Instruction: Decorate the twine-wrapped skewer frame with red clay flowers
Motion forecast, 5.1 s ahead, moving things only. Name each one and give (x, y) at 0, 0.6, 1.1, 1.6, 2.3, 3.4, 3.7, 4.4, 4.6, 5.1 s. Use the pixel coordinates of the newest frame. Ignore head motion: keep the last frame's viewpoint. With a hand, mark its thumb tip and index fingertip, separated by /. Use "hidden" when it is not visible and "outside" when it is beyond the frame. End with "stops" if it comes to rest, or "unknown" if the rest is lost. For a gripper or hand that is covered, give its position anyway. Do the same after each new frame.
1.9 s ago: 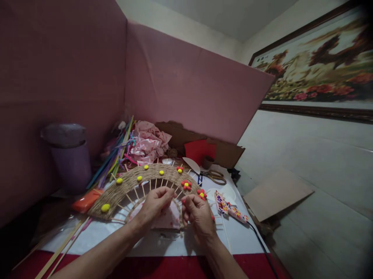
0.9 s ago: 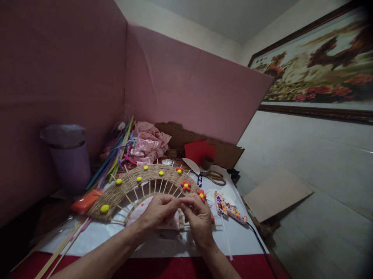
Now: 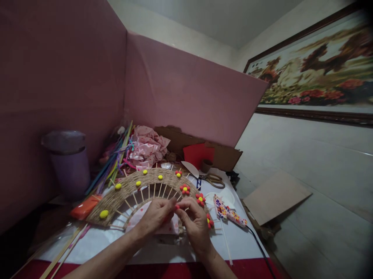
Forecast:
small red clay petal: (177, 207) (181, 186) (183, 175) (181, 177) (182, 177) hidden hidden hidden hidden (181, 177)
left hand: (178, 198)/(170, 219) (177, 187)/(177, 190) (179, 193)/(179, 196) (178, 195)/(179, 199) stops
right hand: (178, 207)/(178, 210) (185, 180)/(186, 181) (185, 177)/(185, 177) (184, 177)/(183, 177) (185, 176)/(181, 175) (182, 174)/(177, 171) (183, 175)/(176, 172) (181, 176)/(178, 173) (181, 176)/(179, 173) (185, 174)/(181, 173)

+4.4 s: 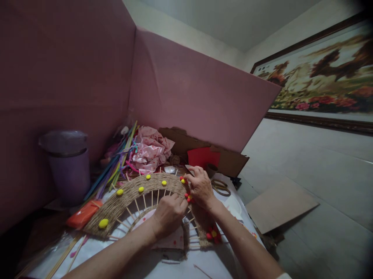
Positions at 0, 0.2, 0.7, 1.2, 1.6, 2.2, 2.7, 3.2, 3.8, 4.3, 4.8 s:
left hand: (184, 205)/(184, 208) (183, 205)/(185, 208) (182, 205)/(184, 209) (183, 205)/(184, 210) (183, 206)/(184, 209) (182, 206)/(183, 211) (183, 206)/(183, 210) (182, 206)/(183, 210) (185, 203)/(187, 203) (181, 198)/(183, 192) (187, 216)/(185, 214)
right hand: (187, 182)/(184, 178) (187, 182)/(184, 178) (191, 180)/(186, 178) (191, 182)/(187, 179) (188, 182)/(183, 177) (185, 186)/(180, 180) (186, 182)/(181, 179) (185, 182)/(181, 178) (199, 181)/(190, 170) (182, 219)/(181, 209) (186, 223)/(180, 219)

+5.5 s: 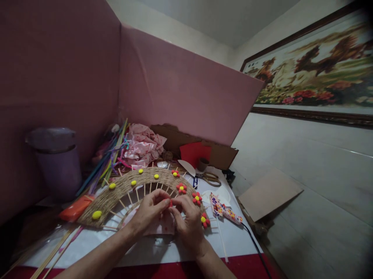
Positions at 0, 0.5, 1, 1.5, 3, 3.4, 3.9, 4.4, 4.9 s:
red clay lump: (169, 204) (167, 204) (164, 204) hidden hidden hidden hidden (156, 206) (161, 199)
small red clay petal: hidden hidden hidden (167, 209) (171, 203) (173, 204) (172, 202) (176, 200) (177, 200)
left hand: (173, 201)/(170, 201) (173, 203)/(168, 205) (172, 207)/(167, 204) (169, 208)/(165, 205) (173, 200)/(166, 208) (173, 200)/(167, 209) (174, 201)/(169, 207) (163, 199)/(167, 199) (170, 204)/(170, 198)
right hand: (174, 207)/(170, 206) (173, 210)/(168, 209) (172, 210)/(168, 209) (170, 212)/(169, 216) (172, 207)/(172, 202) (172, 206)/(173, 206) (174, 205)/(172, 205) (179, 199)/(178, 199) (178, 200)/(178, 201)

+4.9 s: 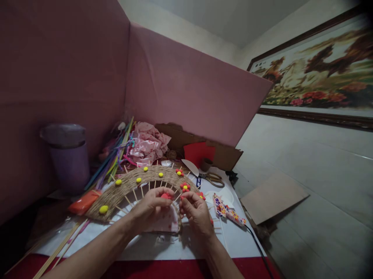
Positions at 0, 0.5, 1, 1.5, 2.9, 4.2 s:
red clay lump: (166, 197) (162, 197) (163, 219) (163, 208) hidden hidden
small red clay petal: (181, 198) (181, 201) (183, 195) (185, 190) (175, 170) (175, 172)
left hand: (175, 202)/(174, 196) (175, 198)/(173, 197) (179, 199)/(172, 216) (174, 192)/(174, 201) (173, 174)/(177, 173) (176, 173)/(176, 174)
right hand: (182, 198)/(182, 199) (183, 201)/(183, 196) (178, 207)/(179, 195) (187, 202)/(184, 193) (190, 168)/(186, 174) (187, 169)/(184, 171)

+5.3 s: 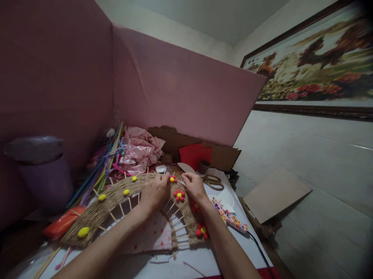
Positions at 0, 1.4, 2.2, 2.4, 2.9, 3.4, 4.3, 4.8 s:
red clay lump: hidden hidden hidden (155, 188) (159, 214) (158, 215) stops
left hand: (166, 182)/(169, 176) (167, 187)/(167, 187) (163, 173)/(162, 169) (168, 184)/(164, 183) (168, 210)/(167, 216) (169, 215)/(166, 216) (163, 220)/(159, 217) (166, 216)/(160, 215)
right hand: (182, 175)/(179, 178) (182, 175)/(179, 177) (189, 169)/(187, 167) (186, 174)/(182, 174) (168, 220)/(164, 221) (169, 222)/(163, 223) (164, 225)/(159, 227) (167, 220)/(160, 221)

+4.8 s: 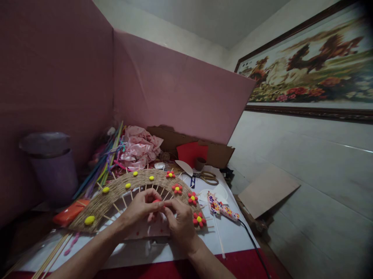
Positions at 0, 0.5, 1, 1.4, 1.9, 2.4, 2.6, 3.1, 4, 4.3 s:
red clay lump: (156, 202) (155, 202) (148, 204) (152, 201) (152, 202) (150, 204) (150, 212) stops
small red clay petal: hidden (160, 206) (167, 209) (167, 202) (165, 200) (169, 198) (166, 200) stops
left hand: (165, 204)/(160, 204) (162, 207)/(159, 203) (160, 196)/(160, 191) (166, 201)/(166, 200) (165, 200)/(163, 207) (158, 194)/(161, 192) (163, 196)/(164, 201) (165, 199)/(159, 210) stops
right hand: (166, 208)/(160, 209) (165, 210)/(160, 211) (170, 204)/(166, 211) (168, 198)/(170, 203) (165, 200)/(167, 202) (169, 198)/(171, 195) (166, 200)/(168, 201) (165, 205)/(164, 205) (165, 204)/(163, 200) (164, 205)/(162, 202)

